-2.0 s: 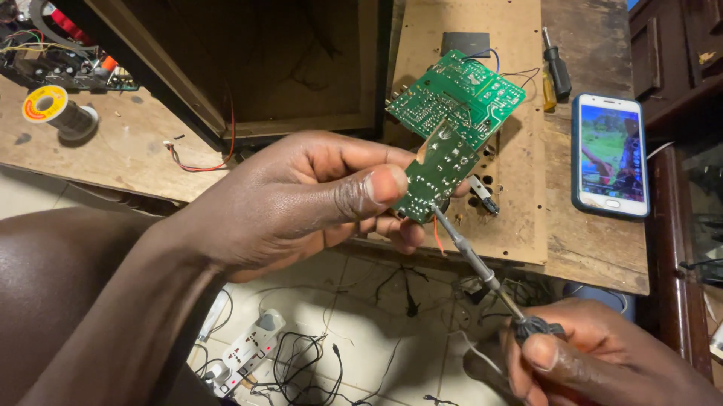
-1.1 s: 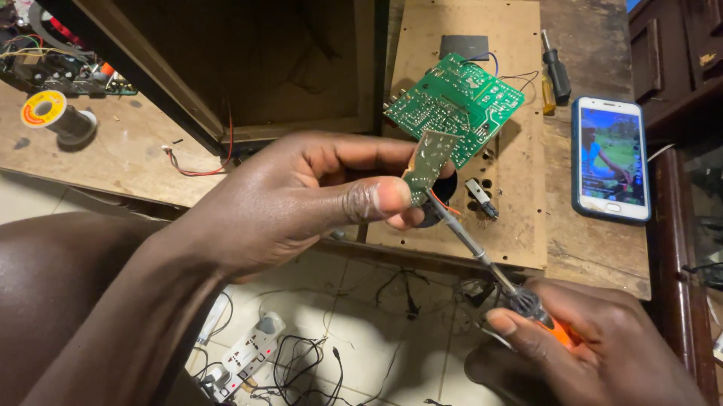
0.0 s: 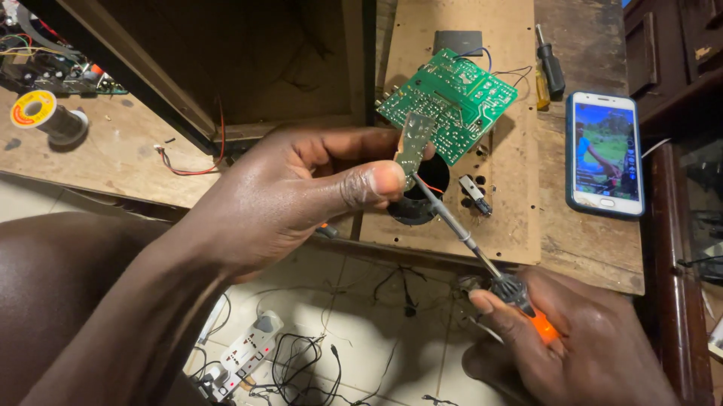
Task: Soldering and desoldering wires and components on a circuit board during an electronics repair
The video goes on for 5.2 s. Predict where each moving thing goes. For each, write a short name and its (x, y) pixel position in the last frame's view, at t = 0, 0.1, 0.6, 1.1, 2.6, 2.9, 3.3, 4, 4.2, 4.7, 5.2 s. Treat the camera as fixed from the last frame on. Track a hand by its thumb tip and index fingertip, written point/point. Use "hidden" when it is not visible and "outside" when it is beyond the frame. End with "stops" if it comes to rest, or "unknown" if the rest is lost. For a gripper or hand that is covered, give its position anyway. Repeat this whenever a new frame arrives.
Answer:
small brown and green circuit board with red wire: (413, 149) (414, 152) (414, 142) (408, 136) (412, 179) (436, 188) (491, 179) (501, 207) (503, 207) (507, 211) (496, 188)
soldering iron with orange handle: (507, 288) (504, 296) (508, 281) (514, 276) (500, 298) (522, 302) (558, 302) (569, 318) (569, 318) (571, 320) (569, 314)
left hand: (394, 180)/(421, 167) (397, 201)/(422, 150) (398, 181)/(427, 156) (382, 181)/(418, 137) (395, 231)/(430, 157) (425, 231)/(443, 166) (474, 238)/(449, 131) (484, 265)/(470, 201) (483, 265)/(473, 201) (488, 269)/(477, 205) (471, 254)/(467, 195)
right hand: (490, 311)/(539, 346) (481, 323)/(502, 353) (484, 307)/(531, 336) (492, 301)/(509, 333) (482, 316)/(506, 370) (508, 320)/(517, 373) (563, 310)/(558, 372) (572, 327)/(580, 386) (574, 329)/(581, 389) (575, 335)/(581, 394) (572, 326)/(577, 391)

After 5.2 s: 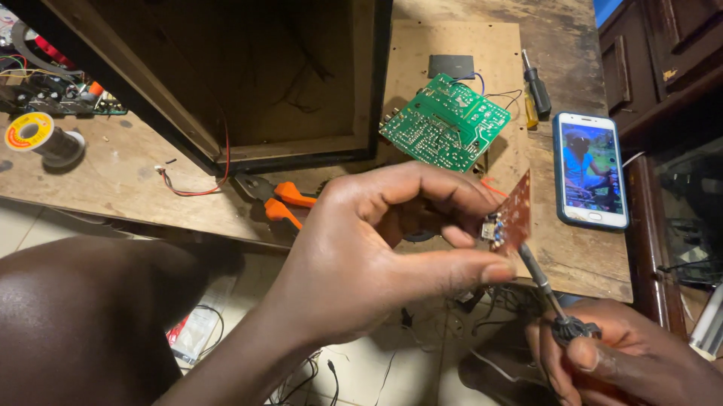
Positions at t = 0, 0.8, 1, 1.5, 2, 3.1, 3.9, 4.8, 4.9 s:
small brown and green circuit board with red wire: (513, 218) (485, 192) (479, 187) (476, 167) (481, 166) (475, 183) (514, 231) (524, 228) (525, 229)
soldering iron with orange handle: (569, 328) (546, 309) (538, 307) (539, 305) (537, 301) (540, 292) (583, 226) (597, 224) (598, 224)
left hand: (492, 279)/(484, 223) (468, 243)/(463, 161) (470, 247)/(453, 148) (457, 218)/(443, 117) (456, 213)/(441, 118) (454, 226)/(447, 184) (427, 219)/(447, 204) (418, 204)/(442, 227) (416, 203)/(442, 224)
right hand: (574, 341)/(579, 403) (529, 328)/(542, 376) (526, 326)/(534, 374) (525, 321)/(534, 372) (518, 318)/(527, 364) (522, 315)/(528, 347) (534, 248)/(532, 246) (548, 247)/(549, 241) (548, 246)/(548, 241)

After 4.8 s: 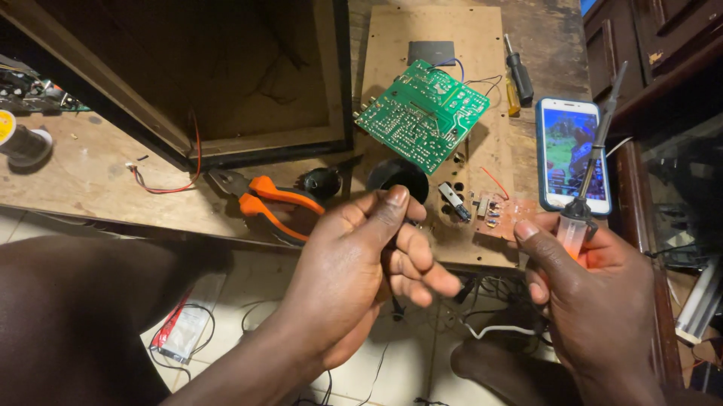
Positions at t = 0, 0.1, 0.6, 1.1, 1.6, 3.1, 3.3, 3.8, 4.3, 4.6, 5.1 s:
small brown and green circuit board with red wire: (505, 217) (506, 217) (504, 219) (495, 233) (478, 248) (492, 232) (490, 233) (488, 237) stops
soldering iron with orange handle: (577, 210) (578, 210) (579, 214) (579, 230) (556, 248) (567, 222) (564, 221) (563, 222) (566, 220) (563, 222) (569, 229)
left hand: (391, 194)/(418, 217) (390, 193)/(418, 214) (413, 206)/(432, 225) (450, 246)/(447, 242) (442, 248)/(447, 233) (456, 245)/(457, 224) (457, 249)/(452, 226) (453, 249)/(453, 232) (462, 252)/(470, 213) (456, 249)/(461, 208) (449, 243)/(455, 229)
right hand: (528, 234)/(530, 228) (529, 234)/(529, 228) (530, 234)/(532, 231) (525, 248)/(528, 247) (502, 268)/(507, 255) (523, 247)/(518, 240) (522, 249)/(516, 240) (522, 250)/(514, 240) (528, 250)/(516, 241) (522, 253)/(514, 251) (520, 256)/(519, 242)

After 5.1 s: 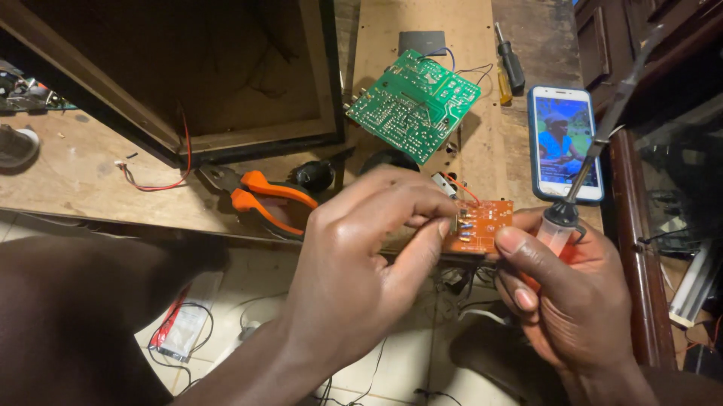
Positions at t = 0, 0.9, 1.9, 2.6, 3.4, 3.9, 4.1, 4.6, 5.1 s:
small brown and green circuit board with red wire: (481, 227) (464, 239) (445, 250) (400, 204) stops
soldering iron with orange handle: (563, 214) (541, 237) (509, 257) (548, 262) (508, 277) stops
left hand: (440, 231)/(446, 216) (433, 233)/(440, 219) (436, 247)/(445, 223) (393, 189)/(398, 167) (390, 193)/(401, 170) (388, 192)/(400, 168) (389, 199)/(401, 174) stops
right hand: (513, 242)/(513, 229) (478, 276)/(487, 255) (447, 303)/(454, 280) (527, 281)/(506, 284) (488, 303)/(492, 314) (483, 301)/(487, 312) (485, 303)/(487, 311) (486, 305)/(485, 312) (489, 306)/(484, 316)

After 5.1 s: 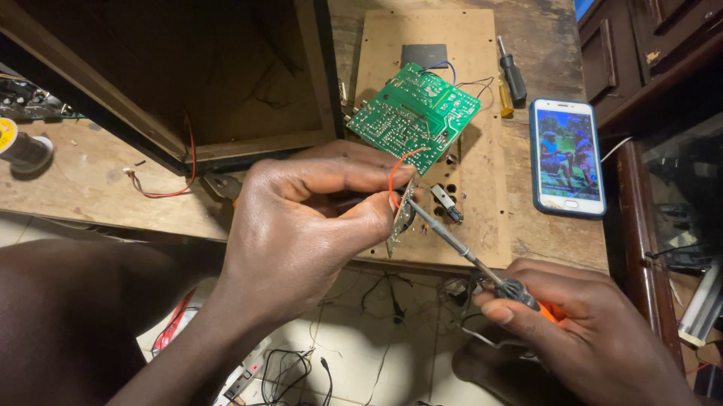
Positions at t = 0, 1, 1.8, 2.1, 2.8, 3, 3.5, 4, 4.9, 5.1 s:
small brown and green circuit board with red wire: (401, 215) (407, 207) (420, 191) (422, 188) (429, 191) (424, 189) (429, 190) (425, 191) (424, 194) (451, 234)
soldering iron with orange handle: (511, 291) (512, 287) (514, 288) (515, 286) (518, 287) (520, 283) (520, 285) (518, 284) (524, 281) (545, 243)
left hand: (393, 207)/(408, 184) (384, 184)/(409, 169) (413, 228)/(426, 166) (428, 235)/(415, 174) (417, 219)/(425, 171) (404, 205)/(416, 160) (413, 214)/(421, 166) (412, 234)/(418, 179) (413, 227)/(385, 131) (451, 274)/(434, 147)
right hand: (493, 314)/(489, 324) (494, 306)/(498, 330) (492, 310)/(490, 326) (499, 310)/(485, 318) (503, 305)/(486, 318) (507, 303)/(488, 310) (504, 305)/(488, 315) (497, 311)/(488, 306) (503, 306)/(488, 304) (540, 266)/(495, 259)

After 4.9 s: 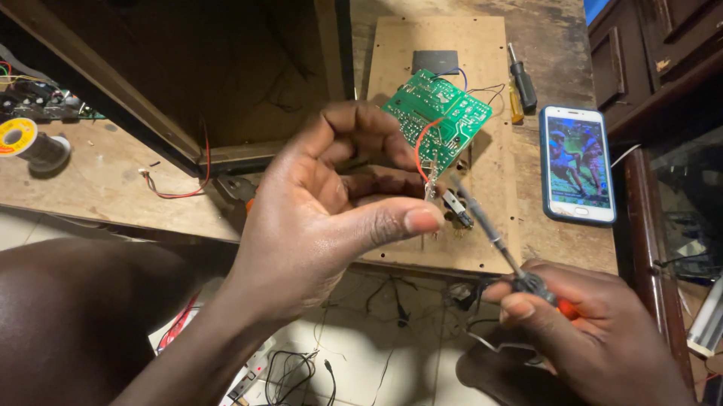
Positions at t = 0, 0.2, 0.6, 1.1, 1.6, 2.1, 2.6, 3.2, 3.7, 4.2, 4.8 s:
small brown and green circuit board with red wire: (432, 197) (458, 237) (489, 252) (480, 198) (480, 198) (480, 198) (480, 198) (503, 228) (527, 247) (519, 232) (535, 244)
soldering iron with orange handle: (529, 285) (551, 249) (560, 219) (584, 202) (574, 208) (576, 201) (557, 190) (595, 199) (631, 203) (664, 208) (661, 224)
left hand: (422, 228)/(395, 134) (459, 276)/(443, 151) (486, 263)/(458, 232) (325, 176)/(333, 158) (315, 204)/(317, 159) (413, 224)/(401, 238) (449, 233)/(467, 230) (501, 250)/(506, 207) (574, 307)/(552, 201) (519, 254)/(522, 207) (506, 242)/(503, 212)
right hand: (508, 310)/(492, 308) (546, 271)/(501, 263) (509, 259)/(513, 234) (537, 232)/(546, 210) (530, 235)/(536, 220) (532, 223)/(538, 207) (523, 217)/(532, 192) (535, 229)/(543, 204) (575, 245)/(572, 217) (606, 243)/(598, 219) (568, 279)/(584, 242)

